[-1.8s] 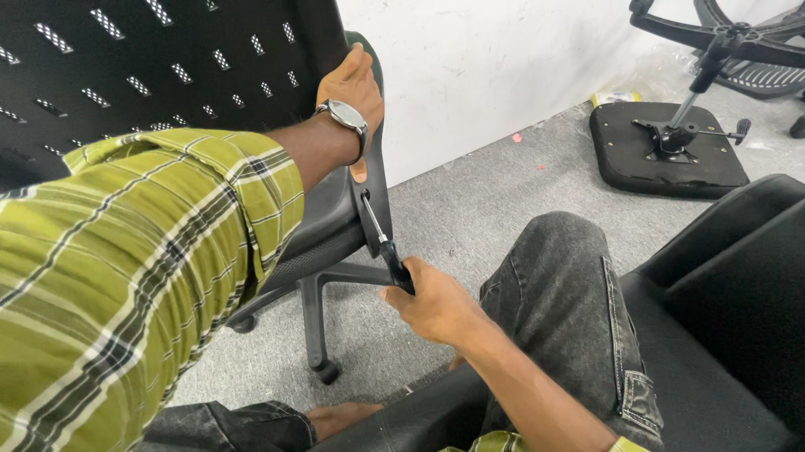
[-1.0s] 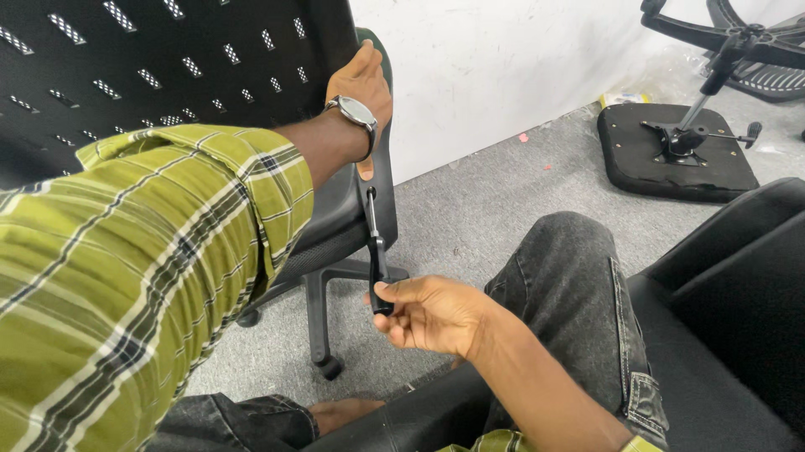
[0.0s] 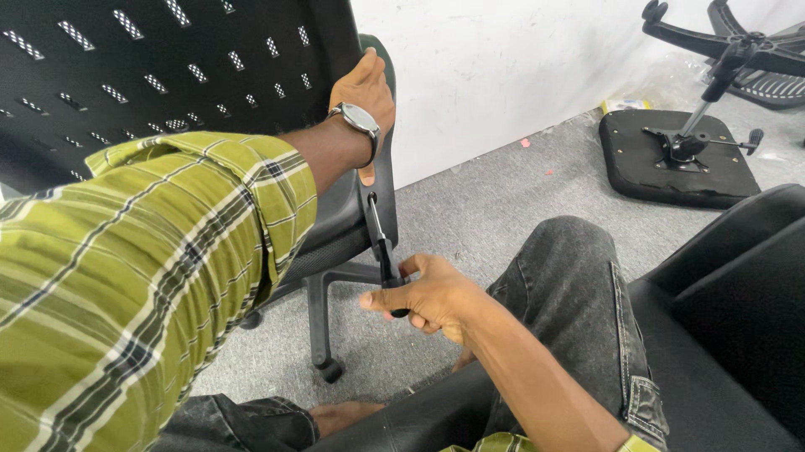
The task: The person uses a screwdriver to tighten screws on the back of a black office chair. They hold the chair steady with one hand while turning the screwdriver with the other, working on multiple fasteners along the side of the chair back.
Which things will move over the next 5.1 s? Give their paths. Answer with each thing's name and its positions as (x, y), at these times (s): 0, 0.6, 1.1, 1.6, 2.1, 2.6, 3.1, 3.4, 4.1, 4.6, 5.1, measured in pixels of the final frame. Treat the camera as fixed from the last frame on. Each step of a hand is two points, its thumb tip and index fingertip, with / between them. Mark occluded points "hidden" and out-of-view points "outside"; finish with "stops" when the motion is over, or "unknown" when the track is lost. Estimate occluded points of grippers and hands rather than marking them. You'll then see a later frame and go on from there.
black-handled screwdriver: (384, 254) (374, 253) (381, 252) (381, 249) (374, 246) (389, 243) (383, 244) (378, 245) (392, 241) (387, 236) (390, 232)
left hand: (366, 136)/(365, 99) (367, 133)/(364, 99) (361, 138)/(362, 103) (364, 137)/(363, 102) (357, 152)/(360, 102) (363, 145)/(364, 102) (364, 134)/(362, 101) (365, 132)/(364, 101) (357, 160)/(359, 105) (359, 163)/(360, 106) (366, 125)/(361, 101)
right hand: (360, 298)/(391, 281) (366, 285)/(372, 293) (409, 261)/(378, 292) (375, 267)/(390, 286) (382, 265)/(371, 279) (396, 235)/(386, 268) (398, 255)/(379, 275) (416, 255)/(382, 278) (412, 227)/(401, 259) (415, 243)/(391, 257) (430, 244)/(387, 249)

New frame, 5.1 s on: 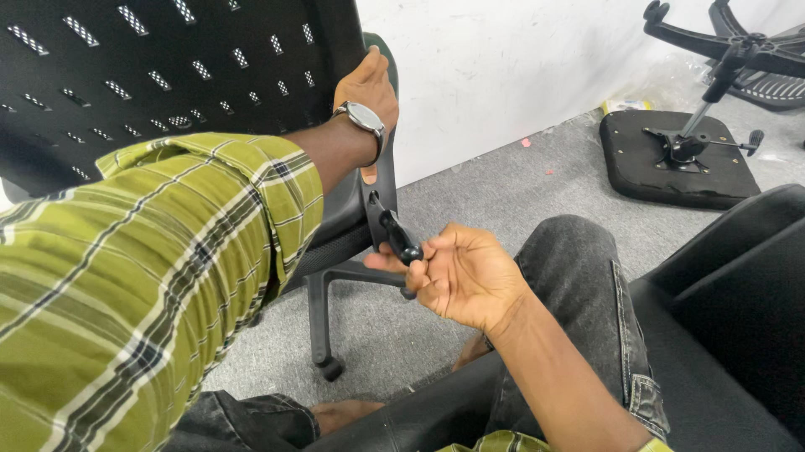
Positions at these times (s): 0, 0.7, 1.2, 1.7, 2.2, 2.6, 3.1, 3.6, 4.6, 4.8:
black-handled screwdriver: (394, 230) (396, 235) (391, 255) (407, 268) (422, 229) (408, 250) (393, 243) (397, 244) (393, 257) (403, 270)
left hand: (369, 124)/(364, 100) (369, 123)/(367, 100) (361, 160)/(366, 99) (369, 130)/(367, 97) (359, 189)/(368, 89) (345, 176)/(364, 87) (345, 179)/(361, 94) (344, 176)/(362, 92) (351, 160)/(364, 88) (341, 176)/(361, 89)
right hand: (433, 242)/(390, 246) (389, 235)/(404, 257) (363, 272)/(375, 288) (386, 282)/(393, 300) (405, 236)/(408, 254) (411, 257)/(403, 277) (390, 246)/(386, 267) (386, 241)/(401, 266) (380, 263)/(397, 279) (389, 276)/(400, 295)

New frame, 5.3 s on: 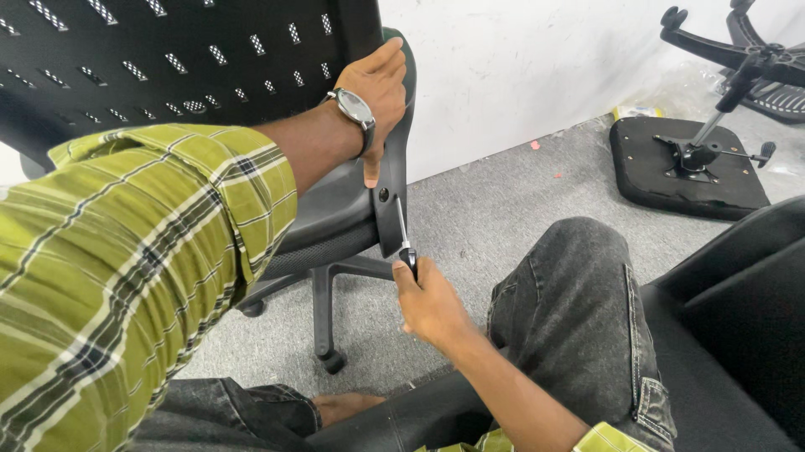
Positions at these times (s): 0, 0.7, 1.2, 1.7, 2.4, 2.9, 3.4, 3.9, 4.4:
black-handled screwdriver: (407, 256) (400, 256) (408, 241) (416, 225) (416, 232) (418, 237) (415, 236) (402, 237) (401, 241)
left hand: (361, 186)/(369, 92) (371, 191)/(371, 90) (374, 167)/(381, 77) (377, 171)/(372, 84) (386, 125)/(384, 77) (377, 144)/(380, 81) (386, 117)/(385, 78) (375, 161)/(379, 81) (375, 166)/(379, 85)
right hand: (396, 262)/(404, 287) (394, 258)/(399, 290) (406, 248)/(409, 280) (416, 230)/(421, 273) (409, 223)/(409, 246) (416, 233)/(406, 249) (406, 259)/(413, 274) (408, 275)/(403, 283) (415, 272)/(406, 281)

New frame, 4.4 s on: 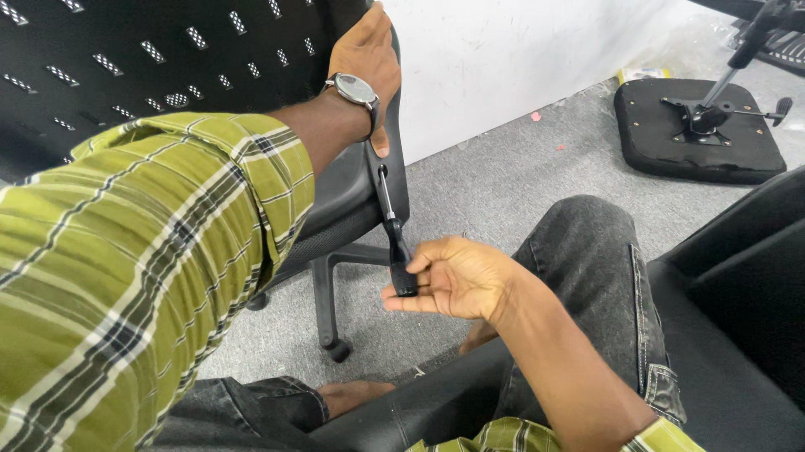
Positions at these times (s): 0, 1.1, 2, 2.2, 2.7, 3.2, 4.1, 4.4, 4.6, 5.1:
right hand: (410, 262)/(402, 271) (396, 265)/(395, 265) (416, 247)/(405, 256) (422, 263)/(398, 267) (399, 239)/(392, 248) (405, 263)/(387, 257) (406, 229)/(400, 239) (411, 233)/(396, 246) (427, 259)/(390, 252) (412, 237)/(400, 244)

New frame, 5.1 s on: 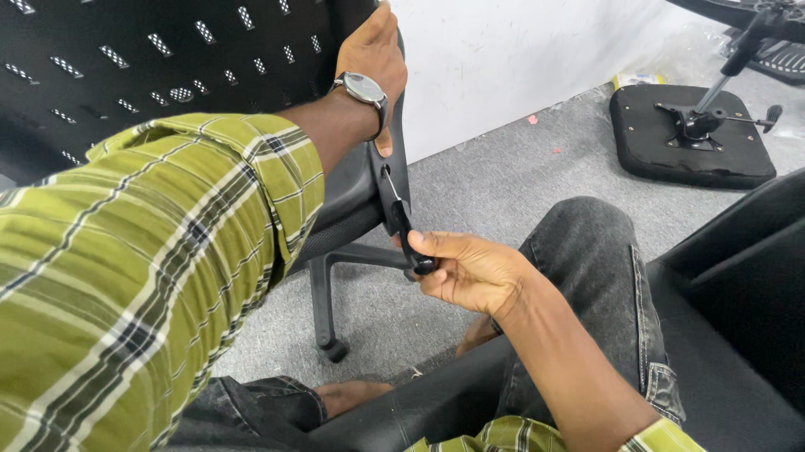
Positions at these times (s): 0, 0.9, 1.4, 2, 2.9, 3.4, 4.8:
black-handled screwdriver: (404, 218) (399, 221) (392, 220) (394, 218) (426, 218) (429, 224) (418, 225)
left hand: (369, 156)/(370, 62) (369, 154)/(372, 65) (368, 154)/(369, 65) (372, 160)/(375, 60) (378, 134)/(380, 56) (371, 142)/(372, 68) (367, 174)/(407, 101)
right hand: (416, 234)/(403, 241) (411, 234)/(399, 253) (417, 248)/(397, 254) (414, 239)/(391, 244) (428, 208)/(416, 221) (423, 211)/(414, 229) (407, 230)/(408, 241)

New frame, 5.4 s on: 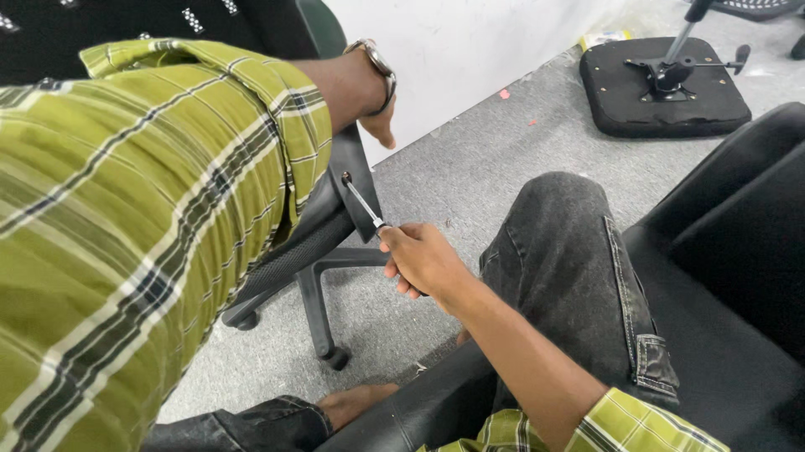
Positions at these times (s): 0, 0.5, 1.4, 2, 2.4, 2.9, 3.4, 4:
black-handled screwdriver: (384, 230) (388, 233) (388, 234) (395, 212) (378, 177) (382, 171) (387, 171) (383, 176)
black office chair with perforated back: (283, 126) (272, 129) (211, 140) (211, 155) (205, 162) stops
left hand: (361, 162)/(369, 118) (362, 194)/(348, 138) (341, 170)/(331, 121) (332, 226)/(291, 195) (319, 212)/(249, 256) (284, 198)/(308, 234) (259, 186)/(315, 223) (250, 198)/(298, 217)
right hand: (386, 232)/(386, 253) (387, 230)/(387, 256) (388, 234)/(389, 259) (391, 215)/(394, 238) (367, 182)/(376, 200) (367, 174)/(375, 187) (364, 190)/(380, 192) (346, 205)/(378, 197)

